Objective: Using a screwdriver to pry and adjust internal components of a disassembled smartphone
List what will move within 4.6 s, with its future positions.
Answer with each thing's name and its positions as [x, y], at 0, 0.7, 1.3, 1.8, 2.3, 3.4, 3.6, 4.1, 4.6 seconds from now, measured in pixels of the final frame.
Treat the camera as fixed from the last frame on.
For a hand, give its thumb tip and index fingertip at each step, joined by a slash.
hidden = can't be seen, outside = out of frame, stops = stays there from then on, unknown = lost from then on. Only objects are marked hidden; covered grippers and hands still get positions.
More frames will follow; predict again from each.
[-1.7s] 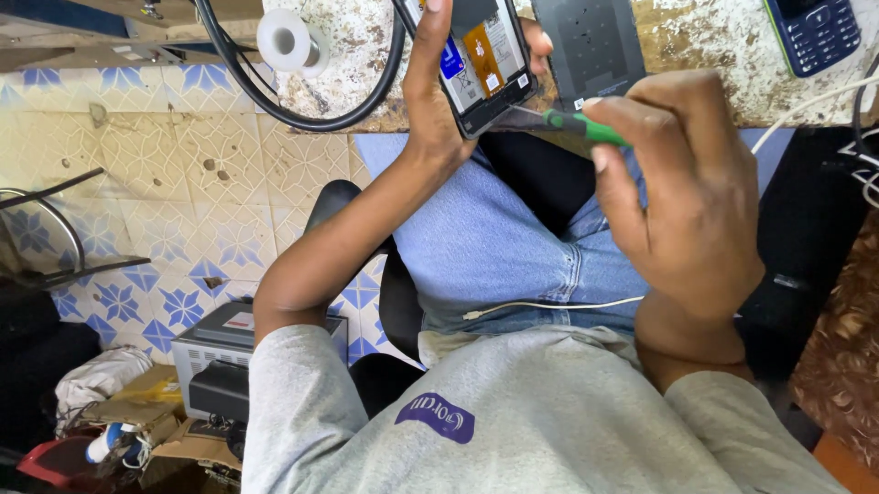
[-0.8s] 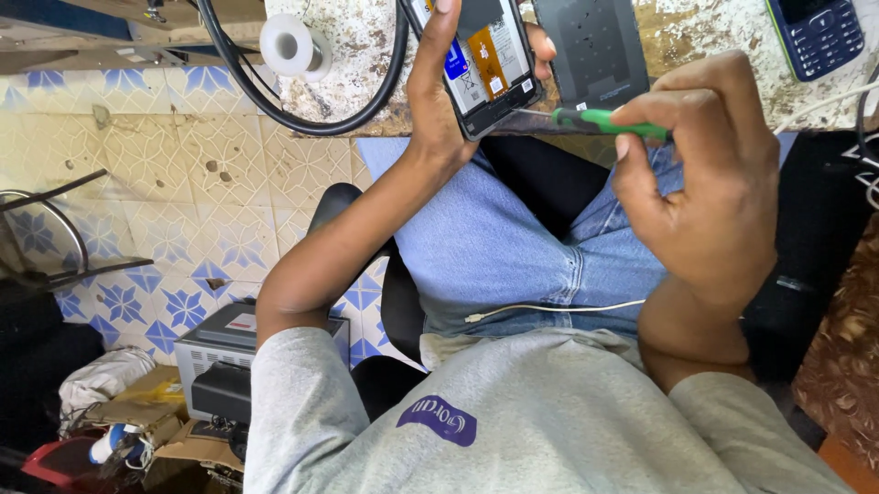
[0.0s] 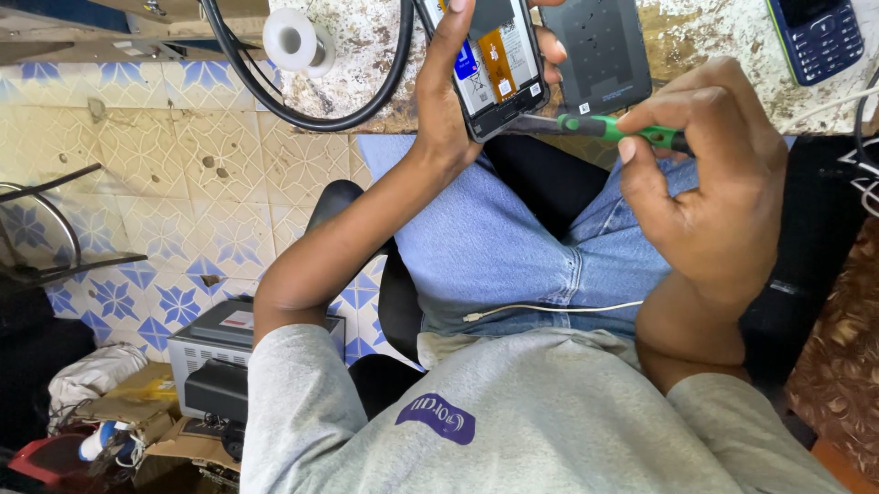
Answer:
opened smartphone with exposed battery: [490, 58] [487, 56] [488, 63] [506, 76] [496, 64] [509, 83] [498, 77] [495, 72] [495, 70]
green and black screwdriver: [607, 128] [638, 105] [550, 113] [548, 119] [554, 118] [542, 123] [546, 116] [641, 48] [681, 41]
left hand: [463, 4]/[536, 25] [455, 8]/[530, 25] [475, 32]/[548, 23] [515, 24]/[569, 29] [482, 14]/[537, 24] [515, 28]/[561, 34] [491, 23]/[545, 28] [478, 23]/[539, 34] [469, 23]/[549, 43]
right hand: [635, 129]/[632, 122] [599, 102]/[621, 111] [542, 122]/[545, 110] [549, 126]/[537, 91] [554, 129]/[540, 100] [550, 133]/[552, 109] [545, 128]/[535, 70] [631, 62]/[639, 42] [661, 41]/[670, 49]

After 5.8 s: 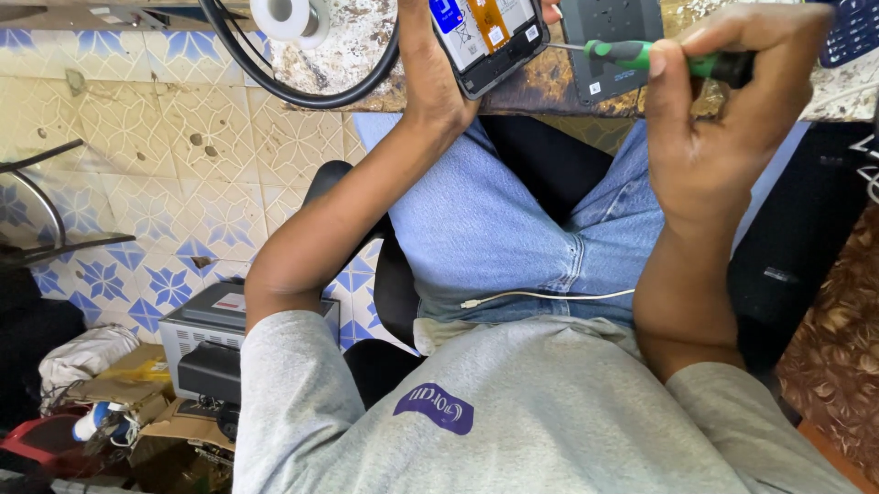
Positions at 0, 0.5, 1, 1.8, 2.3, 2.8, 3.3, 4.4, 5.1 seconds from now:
opened smartphone with exposed battery: [485, 30] [484, 25] [482, 27] [480, 30] [482, 31] [482, 32] [545, 63] [523, 54] [502, 44]
green and black screwdriver: [643, 56] [624, 73] [617, 75] [631, 79] [640, 74] [635, 82] [688, 29] [674, 103] [612, 104]
left hand: outside outside outside outside outside outside [534, 0]/[630, 43] outside/[571, 27] outside/[570, 36]
right hand: [661, 36]/[693, 46] [613, 90]/[613, 56] [632, 73]/[642, 51] [638, 88]/[630, 50] [634, 98]/[652, 50] [658, 90]/[664, 83] [714, 57]/[724, 48] [708, 84]/[719, 81] [626, 116]/[617, 83]

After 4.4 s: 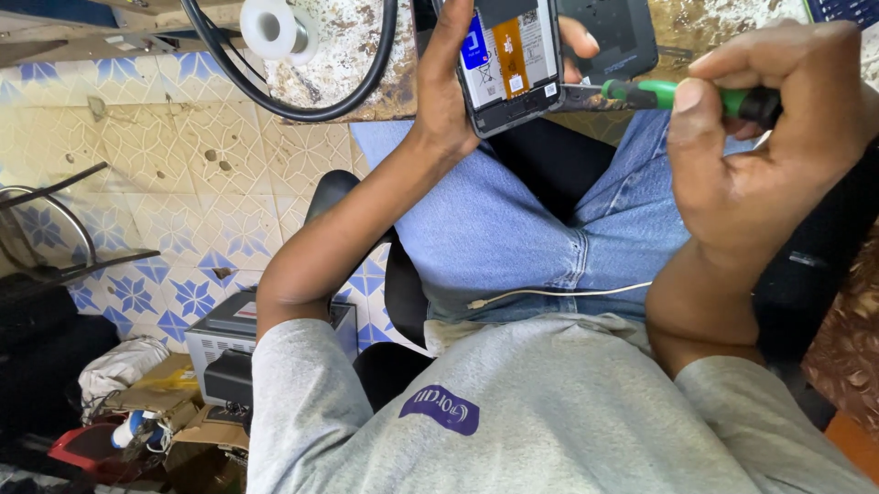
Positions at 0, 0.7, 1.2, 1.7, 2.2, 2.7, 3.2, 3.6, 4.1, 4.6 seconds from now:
opened smartphone with exposed battery: [507, 55] [485, 47] [480, 41] [482, 44] [484, 44] [483, 39] [496, 47] [495, 44] stops
green and black screwdriver: [662, 95] [599, 100] [592, 84] [621, 90] [626, 88] [628, 85] [637, 79] [642, 85] [676, 78] [619, 55]
left hand: outside/[554, 24] outside/[554, 33] outside/[543, 26] outside/[550, 28] outside/[553, 28] outside/[539, 12] outside/[546, 21] outside/[547, 19] outside/[546, 12] outside/[563, 13]
right hand: [694, 74]/[708, 69] [614, 111]/[601, 78] [618, 104]/[607, 89] [625, 118]/[619, 72] [655, 91]/[637, 63] [654, 87]/[653, 51] [657, 77]/[666, 48] [669, 79]/[688, 55] [712, 81]/[712, 74] [589, 53]/[608, 39]

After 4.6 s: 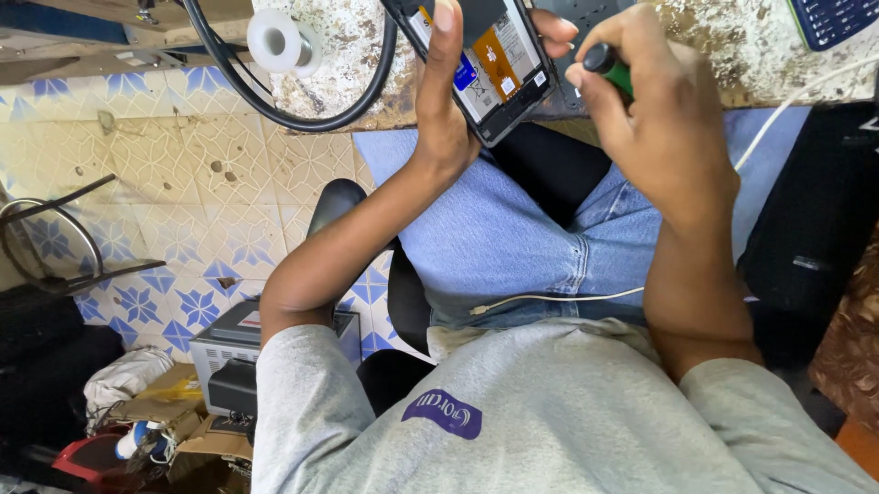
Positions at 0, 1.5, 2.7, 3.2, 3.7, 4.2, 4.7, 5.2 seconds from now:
opened smartphone with exposed battery: [488, 55] [502, 75] [522, 84] [522, 86] [520, 90] [523, 89] [526, 90] [531, 95]
green and black screwdriver: [610, 67] [625, 30] [594, 106] [600, 103] [602, 121] [596, 128] [613, 116] [616, 110]
left hand: [445, 12]/[554, 29] [476, 24]/[538, 26] [443, 20]/outside [453, 15]/[535, 12] [472, 16]/[577, 52] [481, 12]/[579, 56] [485, 11]/[576, 38] [490, 7]/[591, 57]
right hand: [581, 66]/[599, 52] [618, 43]/[635, 29] [619, 125]/[648, 108] [625, 118]/[650, 105] [606, 139]/[632, 124] [630, 147]/[622, 113] [634, 138]/[640, 76] [640, 119]/[652, 79]

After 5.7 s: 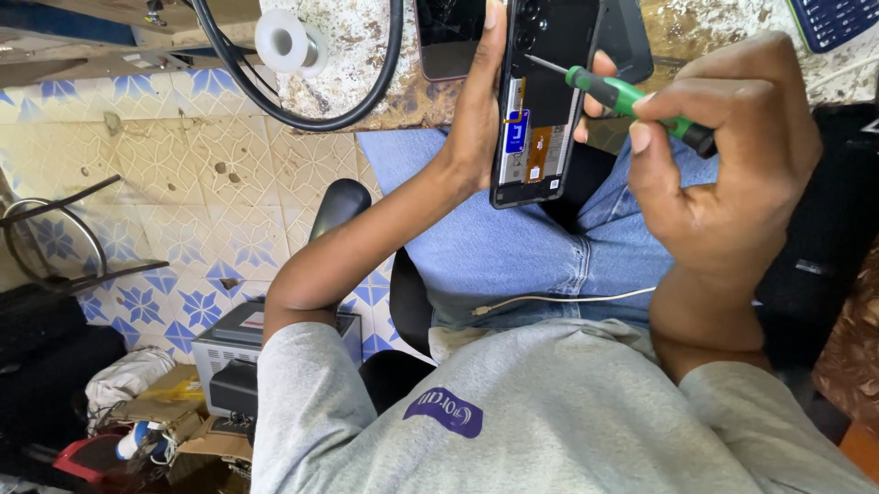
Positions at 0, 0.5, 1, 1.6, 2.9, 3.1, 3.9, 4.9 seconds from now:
green and black screwdriver: [622, 97] [600, 105] [654, 28] [617, 82] [618, 102] [598, 120] [615, 85] [625, 83]
left hand: [491, 12]/[606, 68] [482, 11]/[605, 63] [469, 6]/[602, 16] [474, 5]/[612, 7] [488, 22]/[593, 5] [494, 28]/[601, 9] [477, 9]/[597, 4] [488, 6]/[599, 7]
right hand: [647, 105]/[653, 99] [623, 111]/[627, 108] [688, 49]/[692, 37] [657, 87]/[654, 73] [617, 122]/[639, 83] [620, 125]/[611, 104] [654, 107]/[657, 49] [661, 82]/[659, 66]

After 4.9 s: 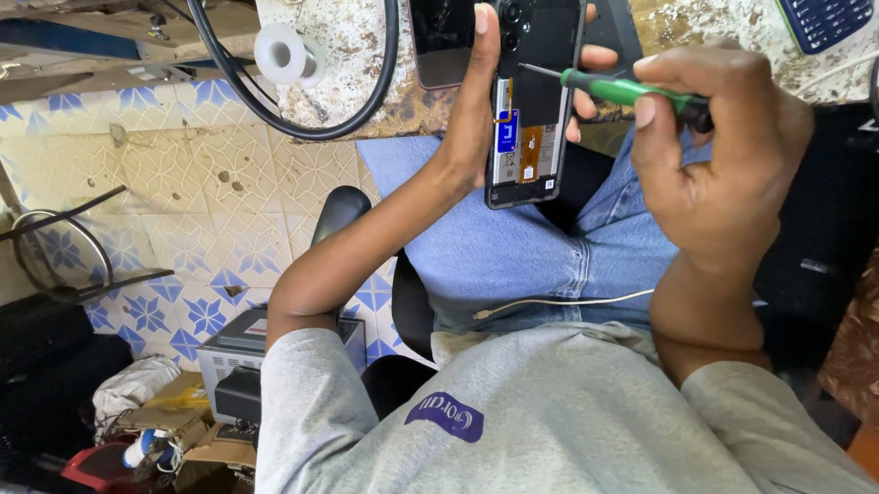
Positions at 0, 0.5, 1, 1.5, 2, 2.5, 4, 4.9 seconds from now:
green and black screwdriver: [615, 91] [670, 31] [665, 62] [645, 76] [646, 75] [644, 76] [611, 97] [627, 108]
left hand: [482, 17]/[591, 15] [464, 8]/[605, 32] [471, 13]/[600, 14] [473, 14]/[607, 12] [471, 15]/[603, 14] [477, 14]/[588, 53] [488, 25]/[590, 64] [488, 31]/[576, 16]
right hand: [650, 89]/[649, 73] [715, 36]/[703, 28] [717, 57]/[705, 53] [698, 66]/[683, 63] [705, 68]/[692, 61] [698, 72]/[687, 60] [645, 120]/[629, 105] [629, 140]/[633, 68]

